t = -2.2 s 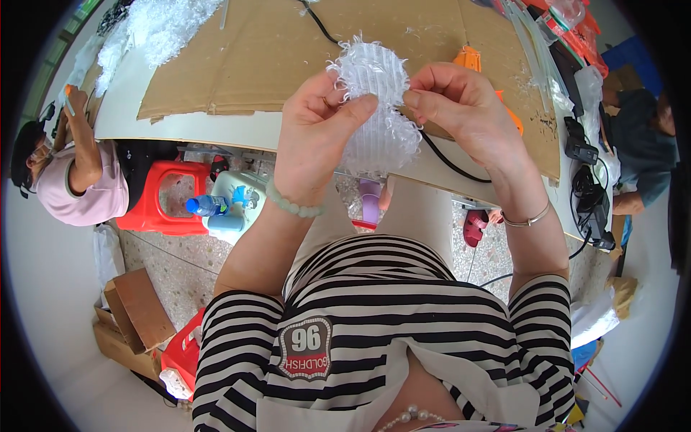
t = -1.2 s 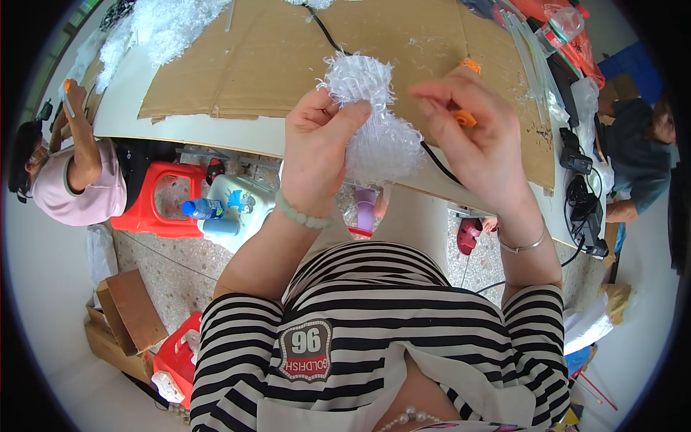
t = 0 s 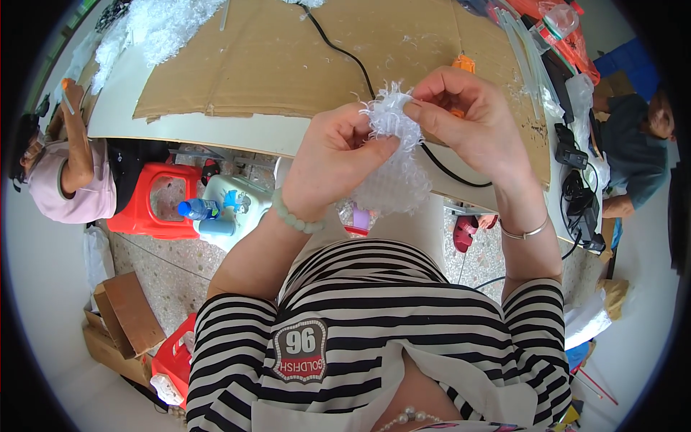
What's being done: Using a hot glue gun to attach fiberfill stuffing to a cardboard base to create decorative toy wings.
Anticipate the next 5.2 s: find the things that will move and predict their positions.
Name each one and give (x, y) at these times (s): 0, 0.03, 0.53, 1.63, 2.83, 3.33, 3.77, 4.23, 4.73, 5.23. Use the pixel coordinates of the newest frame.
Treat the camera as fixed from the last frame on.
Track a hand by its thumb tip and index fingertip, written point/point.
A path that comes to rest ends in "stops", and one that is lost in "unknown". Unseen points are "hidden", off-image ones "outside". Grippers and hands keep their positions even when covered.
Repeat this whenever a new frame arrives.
white fluffy fabric wing: (395, 151) (395, 152) (389, 160) (392, 173) (420, 100) (402, 102) (424, 92) (425, 66) outside outside
left hand: (393, 141)/(398, 126) (393, 141)/(398, 126) (389, 142)/(396, 124) (396, 155)/(397, 153) (339, 82)/(371, 85) (359, 88)/(383, 103) (381, 125)/(385, 126) (376, 104)/(392, 105) (161, 13)/(156, 12) (135, 2)/(132, 11)
right hand: (410, 117)/(410, 102) (410, 117)/(409, 102) (425, 126)/(408, 113) (414, 128)/(411, 117) (439, 122)/(436, 127) (425, 126)/(441, 138) (441, 110)/(440, 116) (439, 95)/(440, 103) (515, 142)/(507, 110) (502, 146)/(496, 128)

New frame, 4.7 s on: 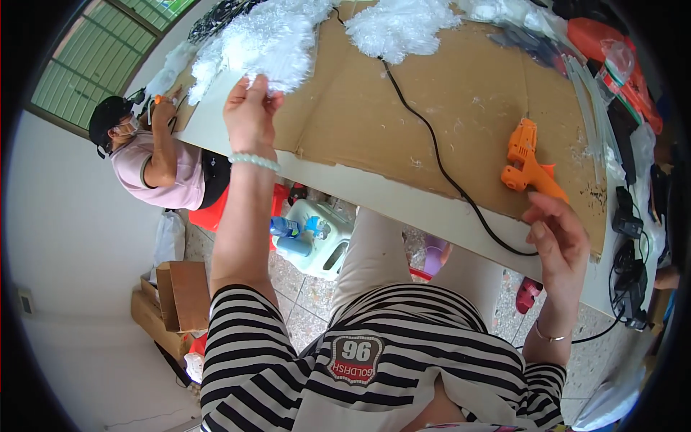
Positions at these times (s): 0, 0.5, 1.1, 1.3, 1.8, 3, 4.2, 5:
white fluffy fabric wing: (270, 49) (252, 42) hidden hidden hidden hidden hidden hidden
left hand: (262, 77)/(258, 74) (234, 45)/(232, 52) (333, 107)/(339, 115) (449, 276)/(444, 269) (465, 336)/(456, 327) (457, 398)/(501, 371) (370, 37)/(380, 31) (390, 14)/outside
right hand: (533, 227)/(532, 197) (533, 225)/(530, 208) (532, 267)/(535, 247) (463, 307)/(469, 290) (471, 344)/(481, 346) (497, 368)/(499, 361) (550, 98)/(548, 94) (544, 92)/(542, 90)

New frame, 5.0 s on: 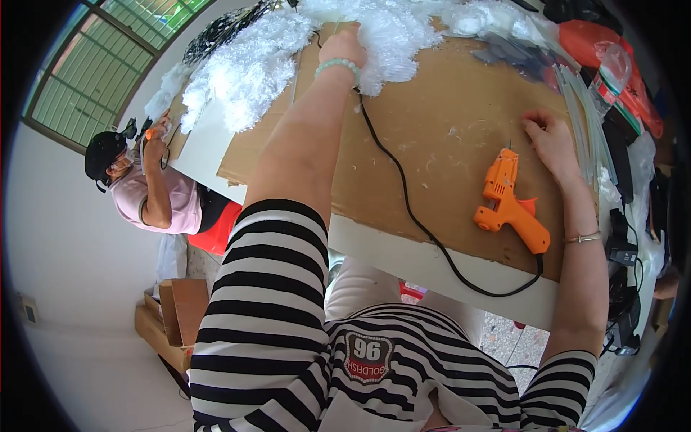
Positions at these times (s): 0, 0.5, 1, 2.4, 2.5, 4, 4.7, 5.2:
white fluffy fabric wing: hidden hidden (441, 93) (470, 94) (474, 91) (442, 118) (410, 126) (447, 123)
orange hot glue gun: (509, 204) (509, 204) (509, 204) (509, 204) (509, 204) (509, 204) (509, 204) (526, 186)
left hand: (365, 43)/(362, 27) (330, 0)/(331, 7) (427, 43)/(432, 44) (452, 111)/(459, 74) (452, 109)/(458, 71) (438, 138)/(433, 132) (453, 151)/(454, 125) (455, 129)/(455, 127)
right hand: (528, 122)/(527, 118) (535, 134)/(535, 129) (528, 96)/(526, 87) (486, 68)/(482, 66) (484, 63)/(482, 64) (482, 118)/(478, 107) (521, 237)/(519, 197) (546, 219)/(545, 189)

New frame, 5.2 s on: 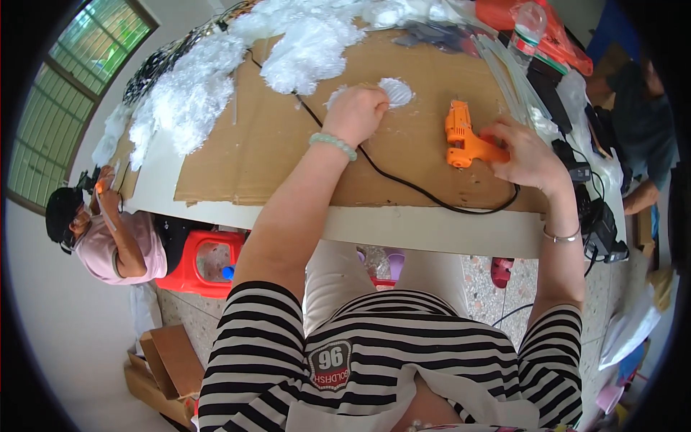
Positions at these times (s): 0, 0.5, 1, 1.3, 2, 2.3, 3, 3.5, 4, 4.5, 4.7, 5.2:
white fluffy fabric wing: (378, 95) (373, 98) (378, 105) (414, 126) (409, 111) stops
orange hot glue gun: (470, 143) (489, 143) stops
left hand: (386, 104)/(386, 103) (371, 120)/(365, 111) (365, 122)/(365, 121) (393, 132)/(390, 128) (398, 119)/(396, 102) (390, 98)/(385, 92) (369, 67)/(368, 67) (361, 72)/(360, 71) (372, 74)/(367, 75) (413, 100)/(406, 78) (399, 75)/(401, 69) (382, 71)/(390, 56)
right hand: (498, 162)/(489, 135) (480, 129)/(465, 99) (395, 102)/(393, 100) (446, 125)/(440, 119) (449, 106)/(440, 97) (467, 35)/(468, 32) (463, 36)/(468, 33) (454, 47)/(456, 45) outside (446, 45)/(443, 55) (436, 55)/(426, 58) (410, 80)/(401, 86)

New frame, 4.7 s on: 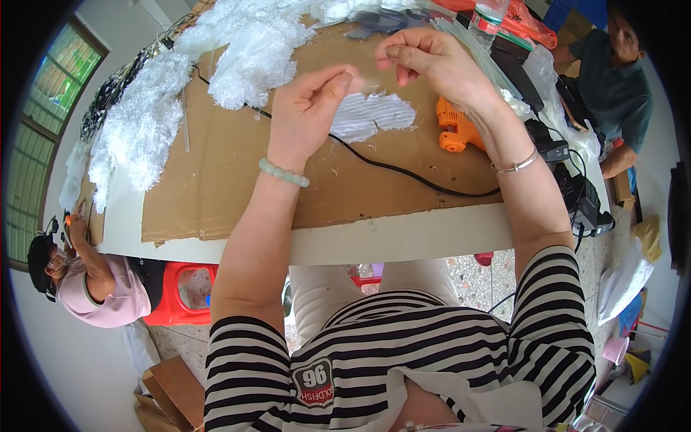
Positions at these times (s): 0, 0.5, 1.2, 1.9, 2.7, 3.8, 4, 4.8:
clear plastic wing cutout: (365, 73) (345, 78) (367, 95) (363, 102) (360, 105) (365, 110) stops
left hand: (349, 78)/(351, 71) (330, 77)/(338, 58) (325, 86)/(328, 76) (327, 94)/(333, 90) (328, 93)/(324, 86) (382, 145)/(379, 134) (380, 143)/(376, 129) (367, 152)/(363, 139)
right hand: (389, 50)/(378, 54) (361, 84)/(352, 92) (414, 89)/(415, 91) (410, 91)/(410, 88) (409, 105)/(404, 105) (406, 95)/(402, 92) (389, 80)/(386, 77) (420, 105)/(404, 98)

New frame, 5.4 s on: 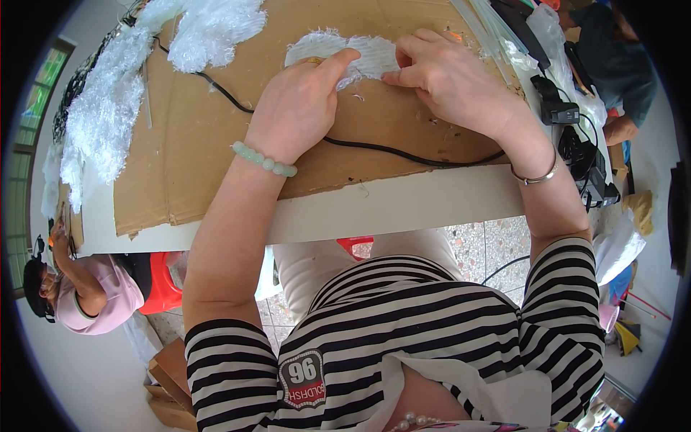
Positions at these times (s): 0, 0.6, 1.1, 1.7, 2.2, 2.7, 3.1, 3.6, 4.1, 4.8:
orange hot glue gun: (471, 82) (471, 82) (471, 82) (489, 43) (473, 41) (464, 49) (462, 48) (454, 51) (444, 51) (412, 39)
left hand: (329, 83)/(352, 57) (333, 79)/(358, 54) (328, 82)/(351, 62) (327, 83)/(347, 70) (339, 79)/(350, 66) (346, 83)/(351, 69) (346, 86)/(352, 71) (340, 85)/(348, 72) (319, 76)/(333, 66) (304, 71)/(315, 69)
right hand: (423, 83)/(391, 73) (397, 86)/(373, 76) (483, 90)/(475, 57) (499, 73)/(483, 56) (488, 57)/(468, 53) (474, 66)/(451, 62) (467, 61)/(448, 65) (455, 65)/(448, 76) (445, 65)/(445, 80) (412, 59)/(426, 73)

